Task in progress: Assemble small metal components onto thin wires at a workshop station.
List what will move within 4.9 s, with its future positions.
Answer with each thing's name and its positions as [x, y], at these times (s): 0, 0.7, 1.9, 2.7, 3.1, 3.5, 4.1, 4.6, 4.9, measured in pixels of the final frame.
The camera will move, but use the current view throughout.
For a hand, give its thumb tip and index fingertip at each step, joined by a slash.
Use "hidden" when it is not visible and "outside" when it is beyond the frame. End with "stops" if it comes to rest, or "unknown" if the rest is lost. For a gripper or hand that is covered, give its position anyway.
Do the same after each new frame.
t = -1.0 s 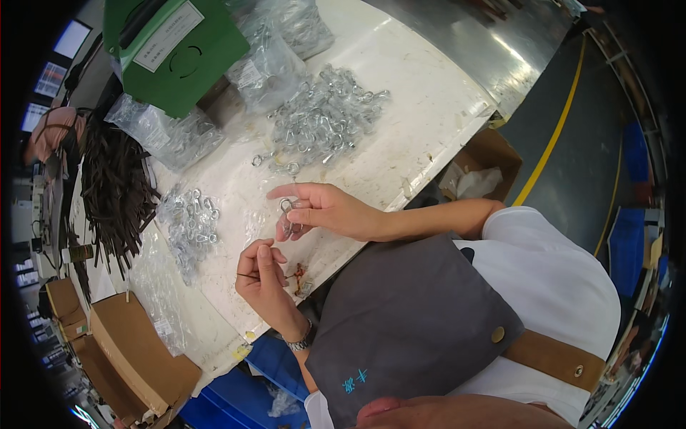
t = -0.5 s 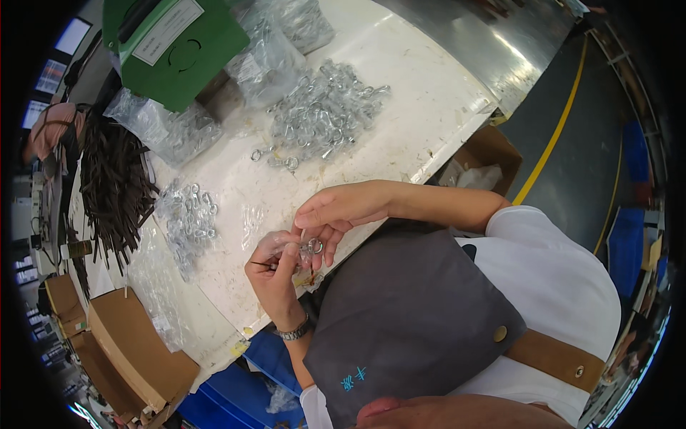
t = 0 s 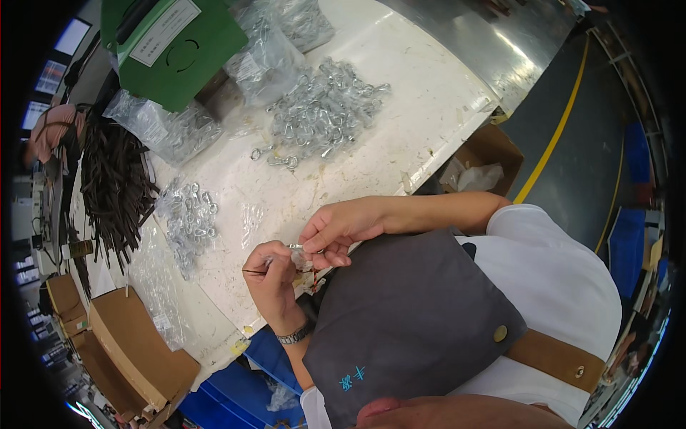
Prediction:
silver metal snap hook: hidden hidden hidden [271, 236] [276, 231] [282, 235] [296, 234] [294, 231] [286, 234]
thin dark wire: [254, 271] hidden hidden hidden [237, 246] hidden hidden hidden hidden
left hand: [280, 254]/[279, 243] [301, 248]/[297, 221] [215, 231]/[205, 234] [259, 233]/[258, 225] [251, 233]/[258, 234] [259, 233]/[265, 237] [276, 235]/[278, 238] [267, 233]/[273, 241] [258, 232]/[272, 238]
right hand: [306, 249]/[312, 262] [313, 240]/[321, 254] [318, 136]/[299, 104] [279, 237]/[274, 235] [283, 221]/[282, 232] [289, 238]/[291, 244] [305, 245]/[305, 247] [303, 245]/[304, 251] [301, 243]/[302, 252]

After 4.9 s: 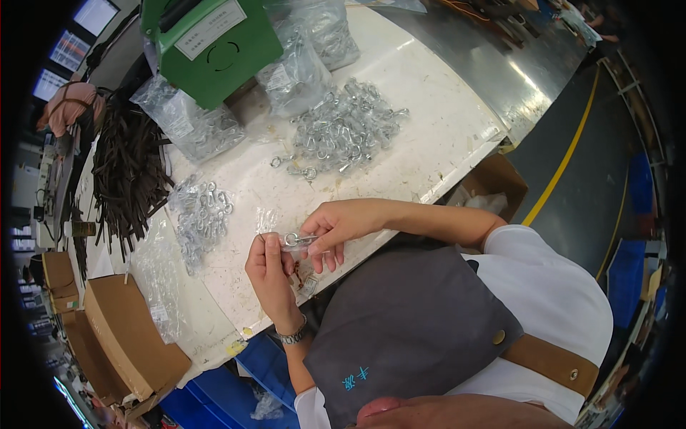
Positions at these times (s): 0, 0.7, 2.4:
silver metal snap hook: [298, 240] [300, 204] [287, 241]
small clear plastic sleeve: [295, 246] [293, 203] [301, 222]
left hand: [271, 236]/[284, 243] [281, 231]/[286, 224] [272, 249]/[273, 248]
right hand: [311, 250]/[311, 259] [291, 195]/[279, 217] [302, 207]/[281, 223]

